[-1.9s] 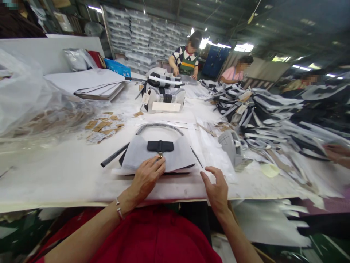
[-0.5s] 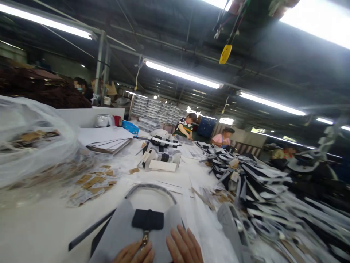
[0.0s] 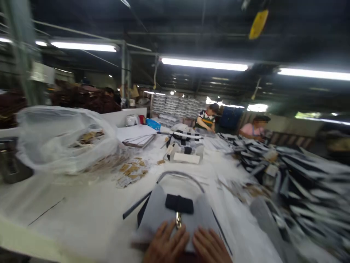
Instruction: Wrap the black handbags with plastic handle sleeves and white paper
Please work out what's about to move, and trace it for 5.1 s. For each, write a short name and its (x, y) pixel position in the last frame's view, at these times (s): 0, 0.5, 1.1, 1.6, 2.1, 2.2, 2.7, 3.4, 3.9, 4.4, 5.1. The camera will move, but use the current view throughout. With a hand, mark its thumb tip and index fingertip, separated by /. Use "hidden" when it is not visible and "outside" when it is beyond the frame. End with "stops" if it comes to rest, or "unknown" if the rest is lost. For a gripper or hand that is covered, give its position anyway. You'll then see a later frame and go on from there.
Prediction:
black handbag in white paper wrap: (176, 218) (177, 210) (181, 211) (184, 213) (183, 211) (182, 211) (182, 213) (177, 216) (174, 211) stops
white rectangular foam pad: hidden hidden hidden hidden hidden hidden outside (176, 204) (176, 215) (172, 214) (172, 214)
left hand: (178, 243)/(186, 233) (172, 238)/(191, 231) (181, 246)/(194, 229) (182, 244)/(194, 228) (181, 242)/(193, 228) (180, 242)/(193, 227) (181, 242)/(194, 228) (173, 245)/(187, 231) (173, 243)/(180, 223) (174, 243)/(181, 230) (174, 239)/(179, 230)
right hand: (198, 244)/(190, 239) outside unknown

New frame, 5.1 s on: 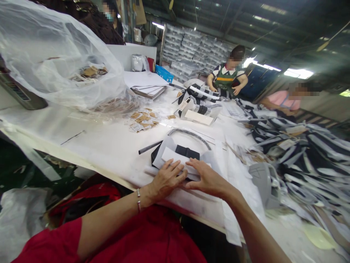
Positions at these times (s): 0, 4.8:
left hand: (182, 178)/(187, 173) (182, 172)/(191, 167)

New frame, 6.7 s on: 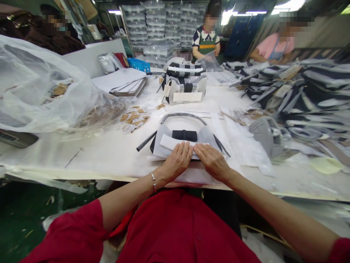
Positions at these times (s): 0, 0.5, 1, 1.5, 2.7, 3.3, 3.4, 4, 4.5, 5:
black handbag in white paper wrap: (184, 142) (183, 141) (181, 138) (179, 136) (168, 132) (168, 133) (168, 133) (168, 134) (171, 132) (172, 131)
white rectangular foam pad: (183, 148) (183, 145) (180, 141) (176, 137) (163, 132) (162, 133) (162, 133) (162, 134) (160, 131) (160, 131)
left hand: (186, 157)/(192, 148) (187, 155)/(191, 147) (188, 150)/(192, 142) (178, 146)/(185, 138) (162, 143)/(171, 132) (162, 143)/(170, 133) (162, 143)/(170, 133) (161, 143)/(169, 132) (165, 140)/(167, 129) (166, 139)/(167, 129)
right hand: (202, 155)/(194, 148) (198, 156)/(192, 147) (199, 150)/(188, 141) (190, 141)/(187, 137) (225, 155)/(223, 157) (232, 153)/(228, 153) (233, 153)/(227, 153) (237, 156)/(229, 152) (238, 153)/(233, 149) (240, 167)/(235, 163)

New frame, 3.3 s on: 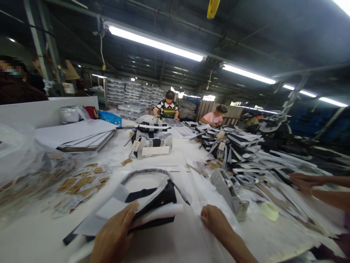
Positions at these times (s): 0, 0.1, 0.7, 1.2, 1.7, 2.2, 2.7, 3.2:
left hand: (121, 226)/(135, 205) (121, 226)/(135, 206) (121, 227)/(134, 205) (127, 220)/(132, 201) (129, 218)/(132, 200) (130, 217)/(131, 199) (131, 218)/(132, 200) (128, 218)/(129, 199)
right hand: (206, 217)/(203, 218) (207, 216)/(202, 217) (212, 221)/(204, 217) (211, 216)/(206, 211) (218, 239)/(212, 234) (221, 238)/(217, 241) (219, 252)/(219, 259) (227, 239)/(225, 242)

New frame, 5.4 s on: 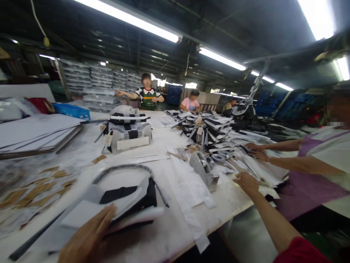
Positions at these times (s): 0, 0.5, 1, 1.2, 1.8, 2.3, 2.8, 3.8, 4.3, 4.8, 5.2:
black handbag in white paper wrap: hidden (103, 191) (115, 202) (113, 206) (126, 207) (126, 206) (125, 206) stops
white rectangular foam pad: hidden hidden (104, 205) (110, 208) (126, 209) (128, 210) (127, 209) (128, 211) (128, 210) (127, 212) (126, 213)
thin translucent paper strip: hidden (132, 250) (132, 250) (132, 250) (142, 176) (143, 179) (131, 195) (140, 217) (138, 218) (137, 218) (132, 247)
right hand: (236, 178)/(239, 179) (164, 186)/(167, 181) (158, 202)/(154, 197) (169, 224)/(165, 222) (142, 173)/(144, 175) (139, 176)/(143, 173) (135, 192)/(138, 176) outside outside (145, 249)/(136, 248) outside

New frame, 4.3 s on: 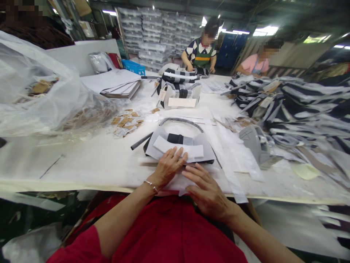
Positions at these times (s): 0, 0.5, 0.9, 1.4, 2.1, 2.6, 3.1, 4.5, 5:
thin translucent paper strip: (189, 156) (188, 156) (186, 170) (185, 171) (188, 150) (189, 149) (187, 148) (189, 151) (190, 148)
left hand: (180, 162)/(186, 155) (184, 170)/(189, 160) (187, 163)/(189, 163) (188, 165)/(189, 164) (186, 161)/(187, 160) (183, 157)/(185, 153) (186, 158)/(184, 147) (187, 162)/(189, 159) (189, 164)/(191, 160)
right hand: (192, 189)/(188, 192) (193, 175)/(186, 172) (192, 191)/(186, 191) (192, 192)/(187, 191) (190, 149)/(192, 153) (190, 152)/(188, 150) (187, 145)/(187, 148) (186, 149)/(187, 150) (209, 137)/(210, 138)

